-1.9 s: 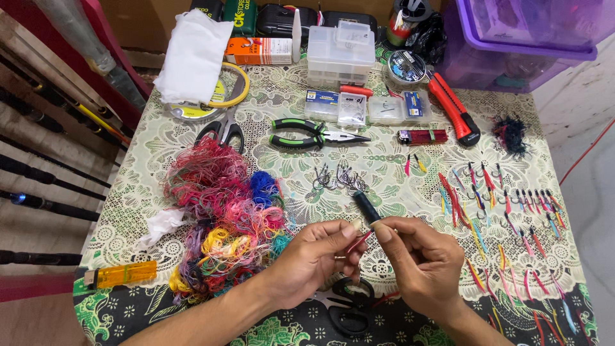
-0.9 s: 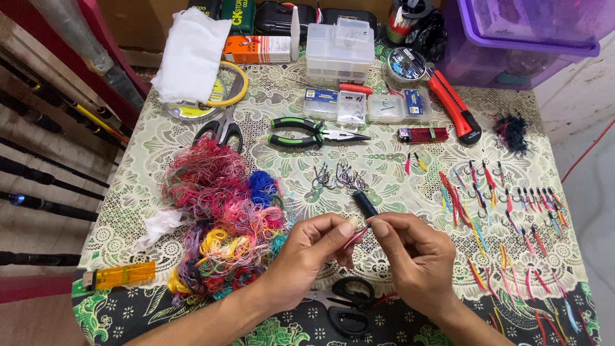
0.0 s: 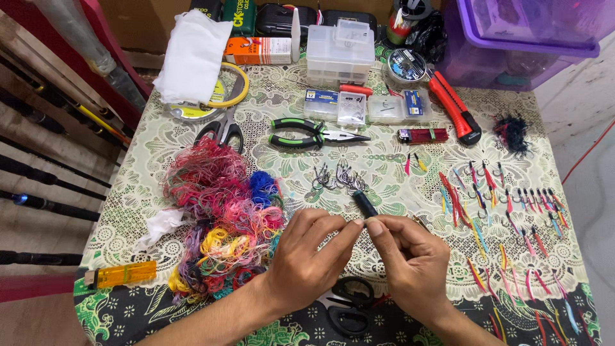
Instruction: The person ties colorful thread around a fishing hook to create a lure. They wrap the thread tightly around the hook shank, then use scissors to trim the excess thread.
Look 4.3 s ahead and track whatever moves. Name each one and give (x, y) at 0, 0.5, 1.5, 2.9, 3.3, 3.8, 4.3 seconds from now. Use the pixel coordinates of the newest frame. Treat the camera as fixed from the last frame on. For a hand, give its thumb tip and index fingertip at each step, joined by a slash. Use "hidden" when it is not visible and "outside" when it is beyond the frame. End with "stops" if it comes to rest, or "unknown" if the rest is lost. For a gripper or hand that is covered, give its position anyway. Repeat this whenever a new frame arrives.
fishing hook with red thread tuft: (364, 223) (362, 223) (374, 245) (373, 238) (372, 240) (365, 232) (369, 235)
dark green thread spool: (365, 205) (365, 205) (375, 203) (385, 200) stops
left hand: (356, 233)/(359, 222) (348, 229)/(355, 218) (353, 257)/(369, 246) (348, 249)/(366, 236) (343, 252)/(365, 241) (345, 237)/(358, 227) (345, 243)/(362, 231)
right hand: (372, 228)/(366, 224) (370, 236)/(363, 232) (381, 237)/(378, 238) (382, 237)/(381, 235) (376, 236)/(373, 235) (370, 239)/(366, 236) (378, 243)/(379, 241)

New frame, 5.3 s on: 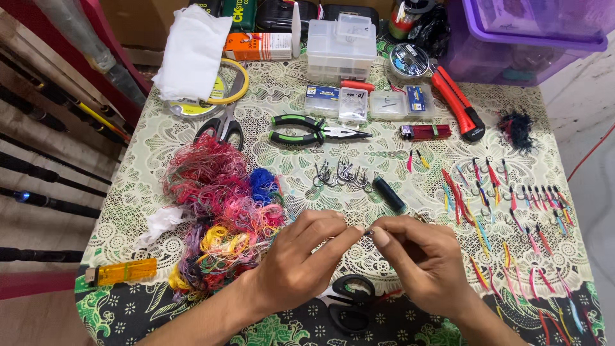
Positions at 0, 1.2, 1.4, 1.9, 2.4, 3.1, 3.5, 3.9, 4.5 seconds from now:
fishing hook with red thread tuft: (367, 232) (374, 244) (373, 245) (372, 242) (364, 226) (363, 224) (360, 219) (367, 231) (368, 234)
dark green thread spool: (388, 194) (388, 194) (388, 194) (388, 194) (403, 187) stops
left hand: (347, 240)/(359, 228) (358, 246)/(370, 243) (358, 252)/(368, 245) (347, 256)/(363, 242) (347, 237)/(355, 225) (355, 237)/(359, 222) (343, 230)/(355, 215) (351, 240)/(362, 227) (342, 245)/(360, 229)
right hand: (376, 236)/(367, 234) (380, 240)/(379, 236) (380, 239)/(380, 235) (376, 238)/(368, 243) (379, 232)/(363, 225) (371, 227)/(366, 227) (370, 236)/(365, 235) (375, 240)/(376, 240) (377, 236)/(372, 240)

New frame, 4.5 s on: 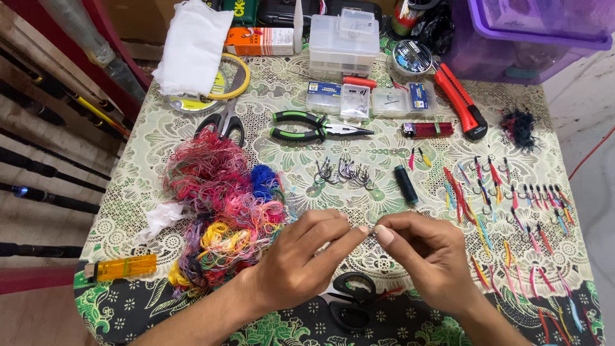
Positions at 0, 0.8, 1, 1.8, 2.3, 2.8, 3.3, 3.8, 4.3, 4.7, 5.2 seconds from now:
fishing hook with red thread tuft: (371, 232) (364, 215) (363, 214) (342, 191) (352, 203) (362, 213) (361, 213) (360, 211) (361, 213) (363, 217) (364, 220)
left hand: (346, 243)/(363, 226) (344, 230)/(359, 213) (342, 228)/(357, 212) (324, 206)/(336, 189) (334, 218)/(347, 199) (346, 225)/(355, 207) (346, 225)/(355, 207) (345, 225)/(352, 204) (344, 225)/(354, 205) (346, 227)/(357, 210) (344, 227)/(360, 212)
right hand: (380, 234)/(374, 237) (370, 236)/(364, 236) (368, 237)/(365, 236) (376, 230)/(369, 234) (381, 223)/(372, 221) (371, 225)/(366, 219) (373, 222)/(369, 217) (373, 226)/(363, 215) (374, 223)/(368, 217) (370, 227)/(366, 220) (367, 231)/(364, 224)

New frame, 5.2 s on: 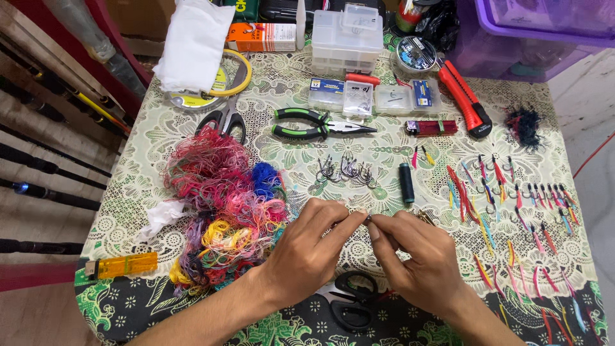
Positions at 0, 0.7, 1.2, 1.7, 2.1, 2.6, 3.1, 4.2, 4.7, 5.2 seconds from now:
fishing hook with red thread tuft: (367, 218) (367, 218) (359, 204) (354, 201) (355, 206) (353, 200) (374, 224) (359, 211) (360, 206) (364, 215)
left hand: (347, 226)/(363, 211) (346, 227)/(361, 209) (338, 219)/(353, 200) (338, 213)/(350, 195) (348, 214)/(358, 205) (340, 214)/(351, 194) (364, 234)/(370, 217) (350, 219)/(360, 212) (351, 223)/(354, 203) (333, 221)/(359, 209)
right hand: (370, 230)/(367, 223) (369, 232)/(366, 223) (372, 230)/(367, 224) (370, 233)/(366, 227) (375, 229)/(368, 226) (377, 233)/(365, 230) (386, 230)/(376, 234) (375, 221)/(367, 223) (379, 232)/(370, 233) (384, 223)/(376, 222)

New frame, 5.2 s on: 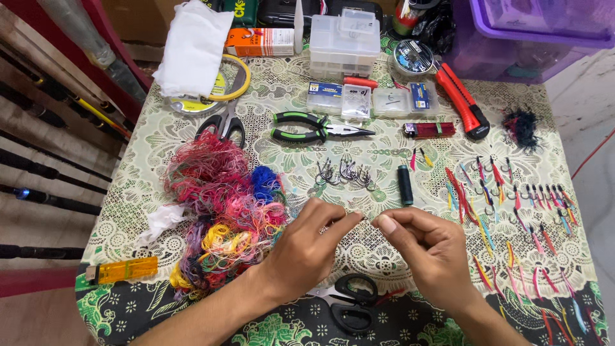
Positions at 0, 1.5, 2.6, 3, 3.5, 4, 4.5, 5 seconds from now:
fishing hook with red thread tuft: (362, 218) (351, 205) (363, 216) (361, 214) (365, 217) (363, 217) (355, 208) (349, 201)
left hand: (332, 224)/(357, 212) (341, 218)/(349, 200) (350, 228)/(357, 210) (347, 225)/(357, 207) (351, 229)/(361, 212) (350, 228)/(359, 211) (343, 220)/(351, 203) (337, 214)/(344, 196)
right hand: (383, 226)/(375, 226) (378, 223)/(370, 223) (374, 222)/(372, 216) (374, 223)/(372, 214) (375, 224)/(376, 215) (369, 228)/(372, 222) (368, 228)/(369, 225) (364, 231)/(367, 228)

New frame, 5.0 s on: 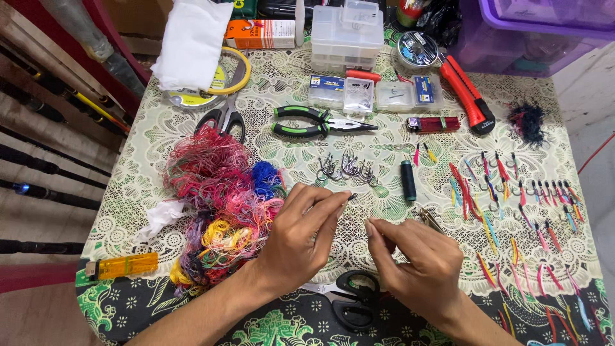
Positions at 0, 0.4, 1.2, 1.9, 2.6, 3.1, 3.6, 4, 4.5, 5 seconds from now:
fishing hook with red thread tuft: (352, 197) (348, 194) (348, 193) (353, 196) (357, 201) (360, 206) (355, 199) (366, 211) (356, 198) (345, 186)
left hand: (340, 210)/(347, 191) (342, 205)/(350, 192) (338, 208)/(346, 191) (341, 211)/(350, 194) (346, 212)/(352, 197) (347, 216)/(354, 204) (345, 212)/(350, 196) (346, 219)/(359, 204) (343, 210)/(351, 193) (336, 201)/(342, 186)
right hand: (367, 227)/(370, 225) (366, 226)/(365, 222) (380, 223)/(370, 218) (392, 220)/(381, 219) (408, 191)/(400, 161) (383, 191)/(347, 192) (373, 206)/(357, 202) (373, 215)/(363, 217) (371, 219)/(363, 225) (379, 215)/(371, 225)

